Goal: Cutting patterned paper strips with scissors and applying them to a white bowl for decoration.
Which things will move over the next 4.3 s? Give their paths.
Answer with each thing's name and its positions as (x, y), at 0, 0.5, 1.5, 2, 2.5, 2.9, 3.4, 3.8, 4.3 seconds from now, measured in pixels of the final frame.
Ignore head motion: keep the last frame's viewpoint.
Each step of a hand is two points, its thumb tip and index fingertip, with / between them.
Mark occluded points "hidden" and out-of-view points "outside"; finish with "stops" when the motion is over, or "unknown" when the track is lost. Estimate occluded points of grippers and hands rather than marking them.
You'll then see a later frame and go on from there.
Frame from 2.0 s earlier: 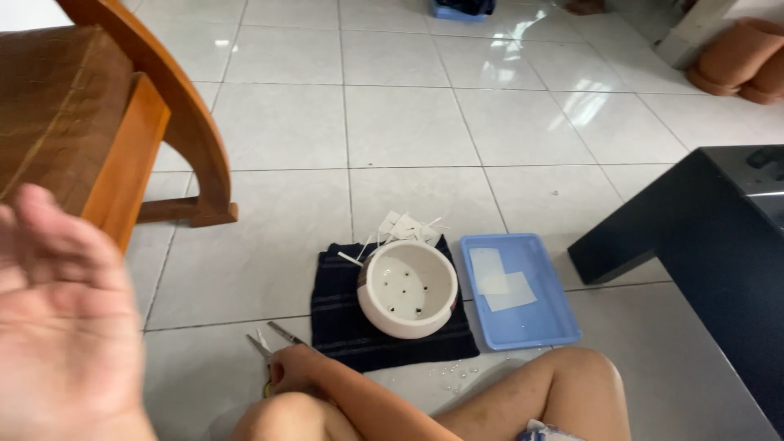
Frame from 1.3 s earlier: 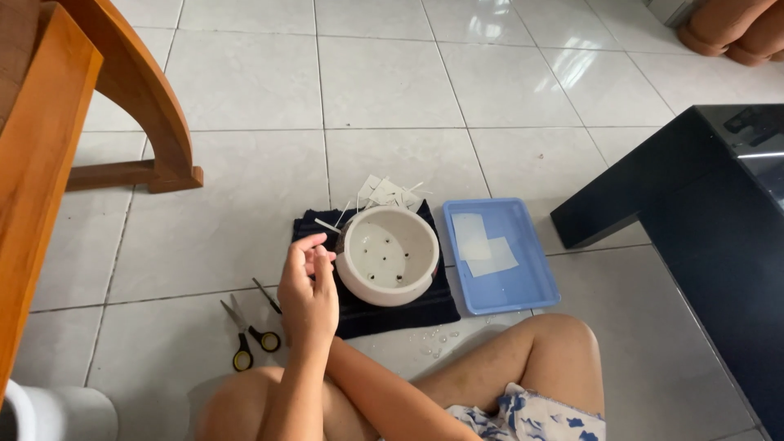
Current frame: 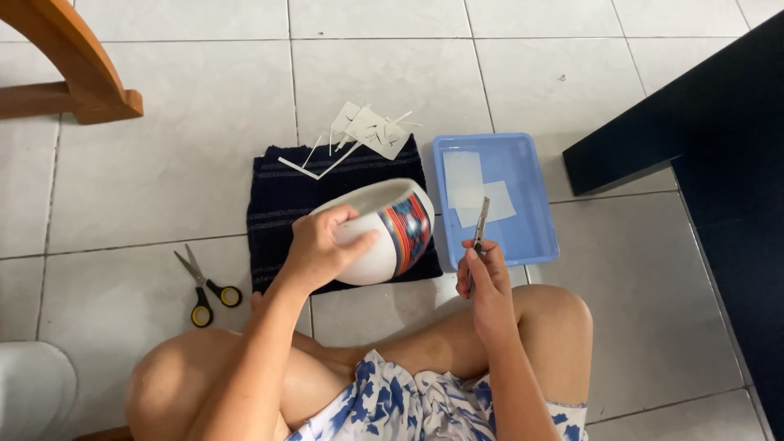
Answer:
white ceramic bowl with patterned strips: (371, 232) (368, 238) (359, 231) (355, 232) (354, 233) (354, 231) stops
slim metal craft knife: (478, 239) (409, 213) (414, 244) (393, 255) (391, 256) (393, 255) (392, 261) (398, 270) (400, 280)
left hand: (377, 235)/(366, 229) (384, 265)/(367, 254) (375, 220)/(366, 238) (368, 222)/(362, 237) (369, 218)/(363, 233) (371, 218)/(363, 233) (369, 217)/(360, 232) (367, 214)/(358, 230) (359, 210)/(350, 226)
right hand: (473, 251)/(467, 245) (403, 225)/(409, 226) (424, 267)/(427, 248) (411, 275)/(407, 261) (408, 276)/(404, 262) (411, 275)/(408, 263) (409, 280)/(404, 265) (411, 286)/(406, 271) (407, 289)/(405, 276)

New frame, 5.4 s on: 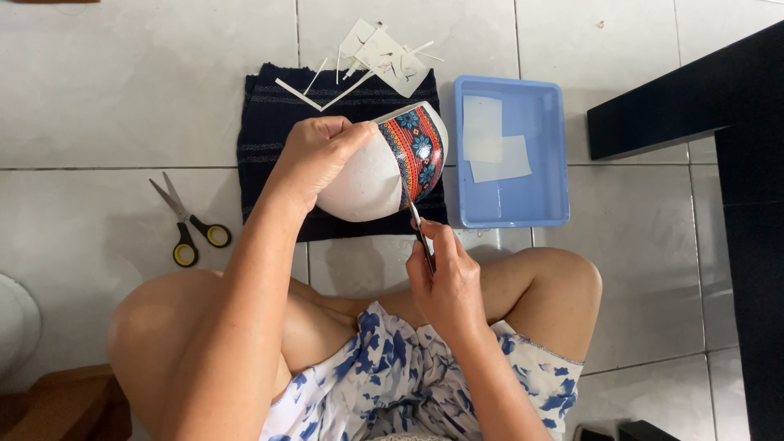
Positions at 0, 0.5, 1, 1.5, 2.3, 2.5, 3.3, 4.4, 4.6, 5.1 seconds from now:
white ceramic bowl with patterned strips: (381, 162) (379, 160) (376, 155) (370, 146) (367, 143) (366, 144) (366, 144) (366, 142) (367, 143) (370, 148)
slim metal craft knife: (423, 240) (415, 243) (407, 234) (412, 219) (405, 223) (403, 223) (401, 224) (401, 237) (412, 232) (423, 234)
left hand: (375, 130)/(357, 159) (374, 124)/(350, 155) (367, 119)/(344, 149) (383, 142)/(347, 141) (373, 128)/(344, 125) (373, 130)/(346, 125) (373, 129)/(345, 125) (384, 136)/(337, 127) (379, 148)/(333, 130) (359, 119)/(344, 132)
right hand: (422, 248)/(422, 235) (415, 245)/(415, 235) (407, 242)/(406, 232) (411, 228)/(411, 217) (401, 231)/(404, 223) (401, 230)/(404, 222) (398, 234)/(401, 224) (400, 248)/(401, 236) (410, 246)/(412, 236) (420, 245)/(424, 237)

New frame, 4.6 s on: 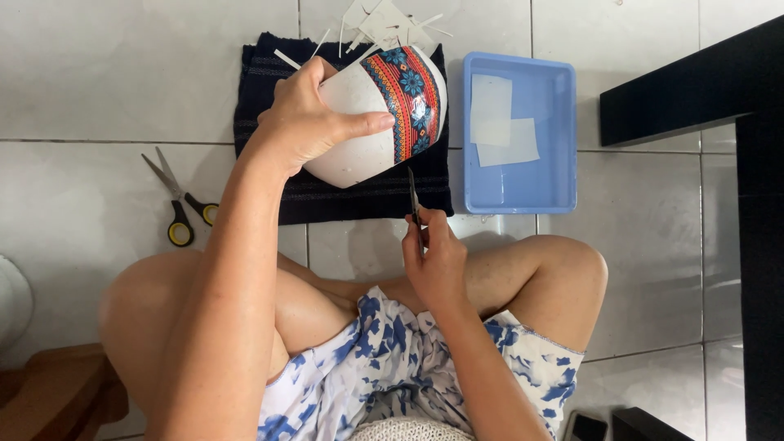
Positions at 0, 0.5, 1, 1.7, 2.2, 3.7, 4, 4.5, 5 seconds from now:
white ceramic bowl with patterned strips: (374, 118) (376, 124) (373, 140) (354, 125) (350, 120) (334, 101) (336, 100) stops
slim metal craft knife: (416, 214) (428, 217) (467, 168) outside outside (441, 5) (436, 5) outside outside
left hand: (386, 124)/(338, 103) (366, 92)/(349, 106) (313, 39)/(346, 114) (312, 2)/(332, 101) (304, 19)/(270, 81) (259, 37)/(255, 64) (261, 37)/(253, 69) (264, 28)/(260, 72) (267, 27)/(261, 74)
right hand: (414, 228)/(416, 219) (425, 228)/(429, 220) (466, 186)/(466, 181) outside outside (436, 17)/(427, 18) (440, 17)/(448, 21) (434, 14)/(426, 16) (430, 13)/(425, 12)

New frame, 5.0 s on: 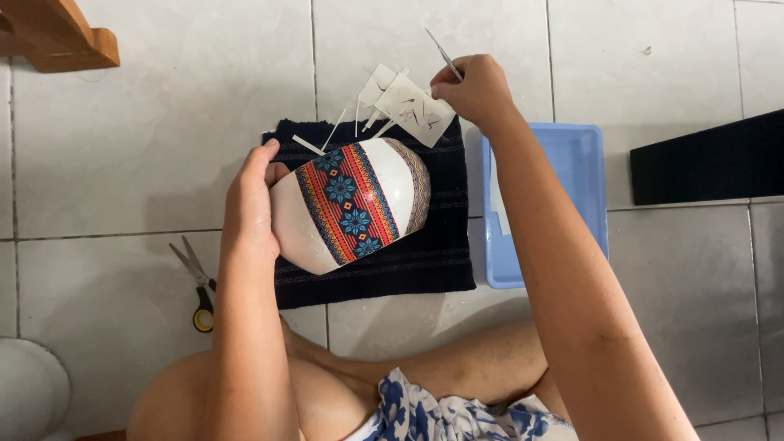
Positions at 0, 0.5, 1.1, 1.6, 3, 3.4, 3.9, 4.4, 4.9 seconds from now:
white ceramic bowl with patterned strips: (349, 205) (350, 208) (351, 210) (351, 211) (353, 220) (351, 222) (364, 209) (403, 222) (391, 207)
slim metal craft knife: (456, 72) (456, 83) (446, 107) (450, 103) (456, 230) (458, 236) (457, 316) (452, 309) (506, 294)
left hand: (274, 143)/(269, 191) (275, 145)/(272, 192) (278, 147)/(290, 188) (277, 147)/(290, 191) (283, 152)/(289, 193) (284, 156)/(291, 193) (302, 154)/(309, 183) (440, 281)/(441, 244) (439, 261)/(439, 257)
right hand: (439, 93)/(434, 92) (438, 98)/(429, 94) (431, 121)/(432, 120) (427, 118)/(440, 103) (398, 236)/(420, 226) (406, 239)/(425, 225) (455, 286)/(429, 280) (455, 287)/(442, 265) (493, 275)/(477, 268)

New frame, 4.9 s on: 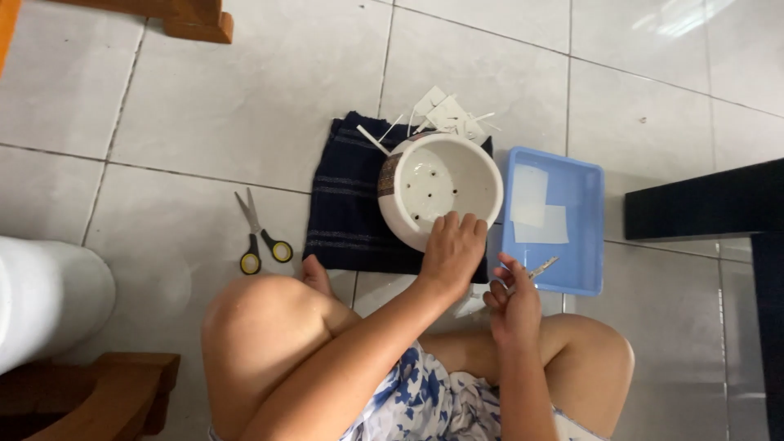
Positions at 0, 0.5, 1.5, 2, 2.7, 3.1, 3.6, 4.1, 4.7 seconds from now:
white ceramic bowl with patterned strips: (440, 191) (443, 197) (431, 228) (432, 217) (437, 200) stops
slim metal craft knife: (524, 279) (480, 270) (484, 288) (474, 279) (484, 297) (386, 271) hidden hidden (341, 220)
left hand: (473, 242)/(475, 236) (434, 228)/(398, 235) (428, 273)/(398, 259) (416, 263)/(390, 254) (429, 230)/(387, 246) (269, 140)/(229, 131) (289, 153)/(275, 147) (300, 156)/(280, 129) (269, 283)/(272, 259)
right hand: (515, 262)/(502, 256) (467, 232)/(483, 244) (459, 277)/(476, 269) (454, 269)/(473, 262) (480, 272)/(479, 275) (388, 284)/(383, 261) (330, 222)/(322, 212) (305, 239)/(304, 226) (292, 244)/(293, 250)

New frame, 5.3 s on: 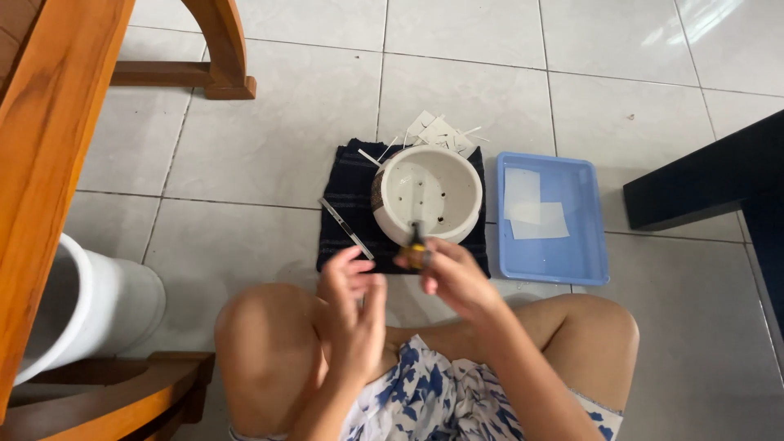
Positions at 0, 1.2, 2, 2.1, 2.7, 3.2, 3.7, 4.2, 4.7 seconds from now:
white ceramic bowl with patterned strips: (428, 197) (424, 226) (429, 224) (436, 223) (441, 222) (441, 221) (430, 215) stops
scissors with black and yellow handles: (416, 233) (574, 230) (574, 236) stops
left hand: (376, 277)/(357, 252) (434, 264)/(426, 261) (436, 263)/(430, 260) (440, 261)/(422, 254) (437, 263)/(407, 254) (439, 262)/(410, 253) (425, 259)/(398, 253) stops
right hand: (413, 254)/(407, 258) (554, 252)/(548, 238) stops

